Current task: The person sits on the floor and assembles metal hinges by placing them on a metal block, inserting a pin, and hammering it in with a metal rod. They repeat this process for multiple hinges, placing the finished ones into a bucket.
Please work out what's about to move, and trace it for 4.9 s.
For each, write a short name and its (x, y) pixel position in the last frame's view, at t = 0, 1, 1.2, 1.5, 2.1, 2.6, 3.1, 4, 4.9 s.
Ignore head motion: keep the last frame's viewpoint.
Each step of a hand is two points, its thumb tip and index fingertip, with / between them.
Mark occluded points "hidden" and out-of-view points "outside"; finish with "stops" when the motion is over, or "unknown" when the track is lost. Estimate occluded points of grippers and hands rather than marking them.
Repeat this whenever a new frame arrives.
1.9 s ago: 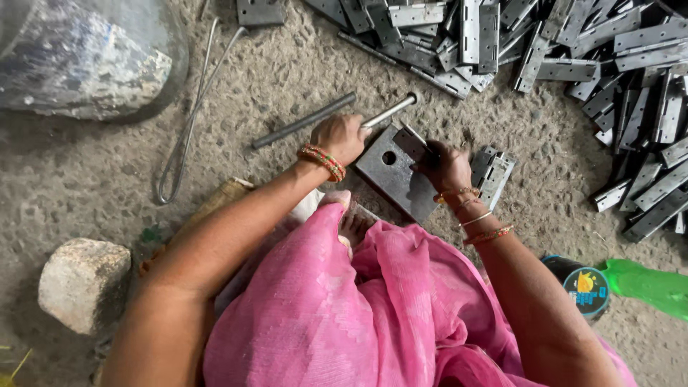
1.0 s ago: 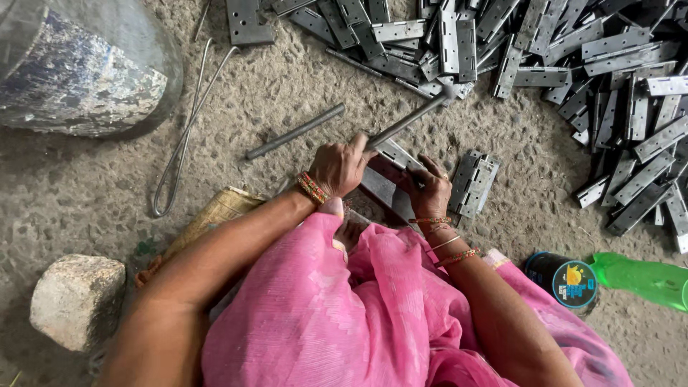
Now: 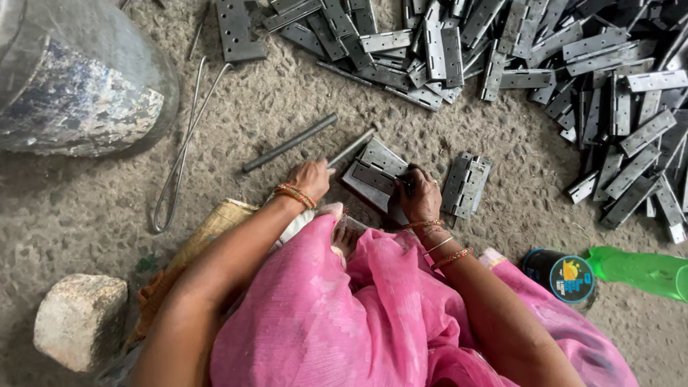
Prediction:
metal rod with bolt head: (348, 151) (335, 150) (335, 150) (335, 150) (335, 150) (335, 150) (339, 133) (400, 97) outside
stack of steel hinges: (464, 186) (462, 185) (461, 183) (459, 178) (482, 180) (432, 173) (414, 172) (409, 170) (407, 164)
left hand: (334, 165)/(323, 164) (319, 171)/(309, 162) (319, 172)/(309, 161) (322, 169)/(311, 163) (323, 166)/(312, 160) (322, 168)/(311, 159) (332, 143)/(318, 142) (365, 126)/(360, 137) (374, 83)/(380, 82)
right hand: (396, 180)/(407, 173) (457, 192)/(489, 193) (446, 185)/(491, 185) (441, 174)/(474, 169) (477, 165)/(481, 170) (416, 172)/(434, 162) (389, 168)/(398, 158) (383, 166)/(394, 158) (394, 158)/(404, 148)

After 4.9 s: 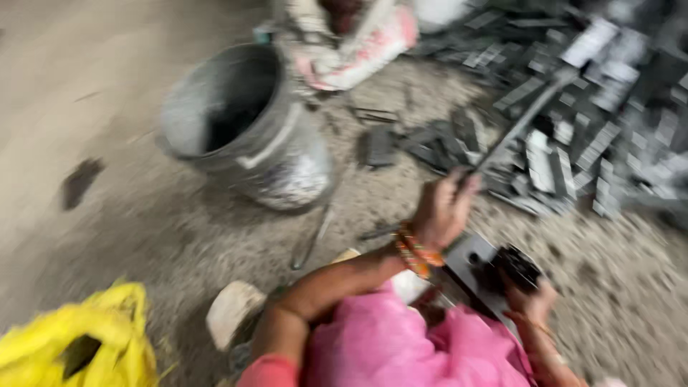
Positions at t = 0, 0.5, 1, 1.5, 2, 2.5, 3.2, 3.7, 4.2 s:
metal rod with bolt head: (516, 129) (506, 232) (513, 117) (519, 236) (546, 222) (523, 169) (513, 178) (518, 254) (467, 168)
stack of steel hinges: (514, 269) (501, 260) (520, 254) (523, 256) (527, 260) (524, 261) (517, 260) (512, 263) (499, 266)
left hand: (473, 185)/(479, 186) (481, 254)/(483, 246) (502, 156)/(503, 146) (496, 248)/(487, 250) (511, 241)/(499, 235) (510, 199)/(514, 191) (499, 197)/(512, 184) (489, 270)/(471, 272) (455, 229)/(453, 220)
right hand: (503, 265)/(516, 259) (493, 236)/(503, 228) (507, 242)/(516, 231) (503, 242)/(511, 230) (506, 252)/(514, 249) (536, 253)/(530, 245) (523, 256)/(520, 245) (505, 257)/(512, 252) (489, 266)/(503, 257)

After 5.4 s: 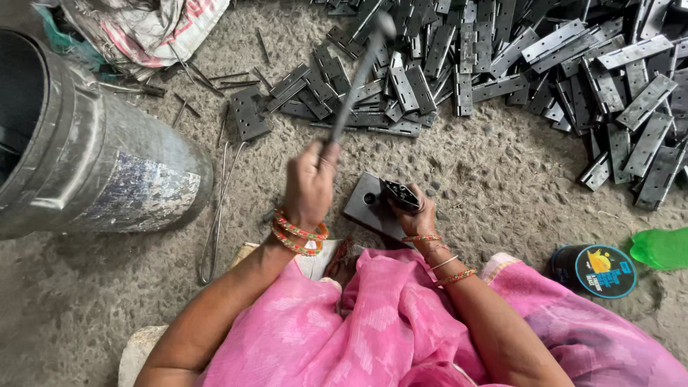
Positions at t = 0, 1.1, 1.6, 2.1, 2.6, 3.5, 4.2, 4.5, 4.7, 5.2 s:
metal rod with bolt head: (356, 88) (399, 210) (226, 134) (374, 141) (393, 203) (377, 157) (368, 159) (388, 190) (366, 176) (322, 200)
stack of steel hinges: (400, 196) (397, 202) (397, 198) (396, 197) (396, 202) (397, 198) (397, 198) (402, 200) (399, 197) (434, 199)
left hand: (332, 152)/(336, 167) (383, 225)/(368, 228) (325, 189)/(330, 187) (354, 181)/(348, 198) (374, 223)/(358, 231) (356, 187)/(351, 201) (353, 193)/(344, 206) (365, 212)/(352, 219) (353, 204)/(342, 216) (316, 200)/(308, 199)
right hand: (390, 201)/(400, 193) (387, 204)/(396, 194) (388, 203)/(397, 195) (387, 203)/(397, 195) (389, 209)/(396, 198) (390, 206)/(399, 197) (390, 205)/(399, 197) (391, 205)/(399, 195) (391, 203)/(399, 193) (439, 178)/(437, 184)

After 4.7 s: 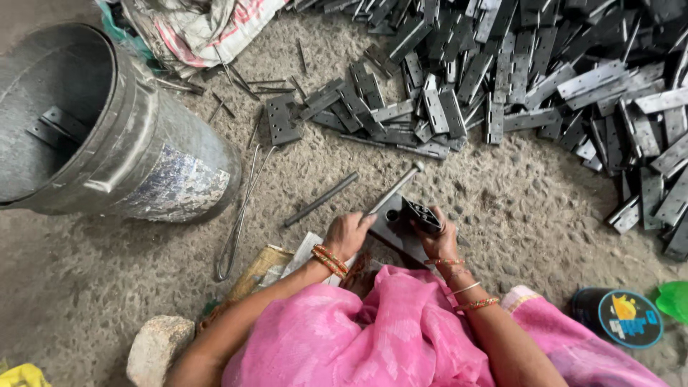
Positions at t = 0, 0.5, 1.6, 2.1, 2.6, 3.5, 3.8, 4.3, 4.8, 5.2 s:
metal rod with bolt head: (391, 192) (348, 211) stops
stack of steel hinges: (420, 216) (455, 222) (402, 179) (24, 72) hidden hidden hidden hidden hidden hidden
steel hinge: (345, 115) hidden hidden hidden hidden (341, 113) (362, 150) (430, 139) (425, 223) (442, 226)
left hand: (374, 218)/(361, 228) (337, 210)/(329, 208) (396, 213)/(401, 204) (111, 50)/(139, 57) (346, 103)/(344, 104) (356, 128)/(334, 131) (363, 164)/(363, 159) (411, 171)/(405, 152) (401, 244)/(407, 233) (429, 237)/(427, 238)
right hand: (411, 221)/(421, 213) (462, 202)/(459, 207) (400, 177)/(403, 160) (424, 211)/(424, 187) (414, 303)/(406, 287) (442, 254)/(436, 246) (435, 246)/(431, 239) (455, 239)/(452, 230) (436, 245)/(433, 242) (445, 234)/(443, 225)

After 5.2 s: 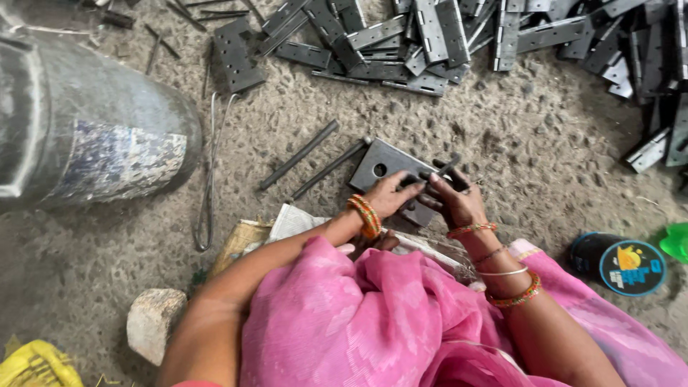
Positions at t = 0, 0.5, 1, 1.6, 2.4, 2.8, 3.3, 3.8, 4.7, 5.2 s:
steel hinge: (432, 181) (424, 187) (426, 189) (508, 177) (499, 174) stops
steel hinge: (344, 48) (344, 48) (344, 48) (344, 48) (340, 62) (366, 82) (392, 147) (428, 171) (433, 161) (430, 167)
left hand: (419, 184)/(417, 183) (408, 177)/(403, 178) (322, 141)/(322, 141) (353, 117)/(345, 117) (343, 81)/(336, 83) (359, 112)/(358, 100) (379, 172)/(375, 161) (419, 187)/(402, 182) (365, 162)/(358, 166) (319, 176)/(315, 164)
right hand: (437, 180)/(435, 169) (439, 180)/(438, 176) (429, 188)/(427, 170) (513, 165)/(520, 165) (488, 160)/(490, 145) (451, 165)/(444, 155) (426, 179)/(419, 170) (429, 172)/(427, 168) (449, 164)/(450, 157) (429, 167)/(431, 157)

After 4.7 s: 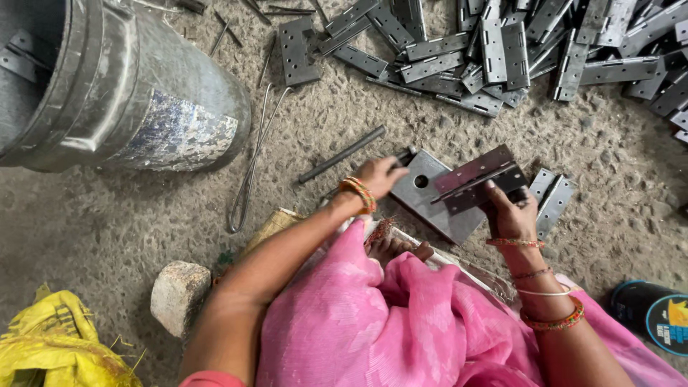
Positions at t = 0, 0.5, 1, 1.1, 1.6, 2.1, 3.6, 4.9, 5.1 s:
metal rod with bolt head: (371, 175) (371, 175) outside outside (460, 116) (453, 172) (413, 159) (400, 128) (421, 172)
steel hinge: (479, 181) (474, 185) (463, 177) (461, 176) (461, 177) (461, 179) (453, 185) (467, 184) (465, 184)
left hand: (404, 172)/(396, 175) (354, 180)/(352, 167) (351, 94)/(349, 69) (303, 125)/(292, 78) (428, 147)/(430, 139) (426, 191)/(428, 174) (401, 171)/(395, 173) (382, 173)/(376, 179) (393, 192)/(386, 188)
right hand: (492, 187)/(494, 180) (470, 187)/(474, 177) (456, 180)/(464, 162) (455, 180)/(463, 162) (459, 181)/(465, 165) (456, 183)/(461, 171) (454, 187)/(458, 181) (486, 197)/(488, 181) (469, 191)/(493, 171)

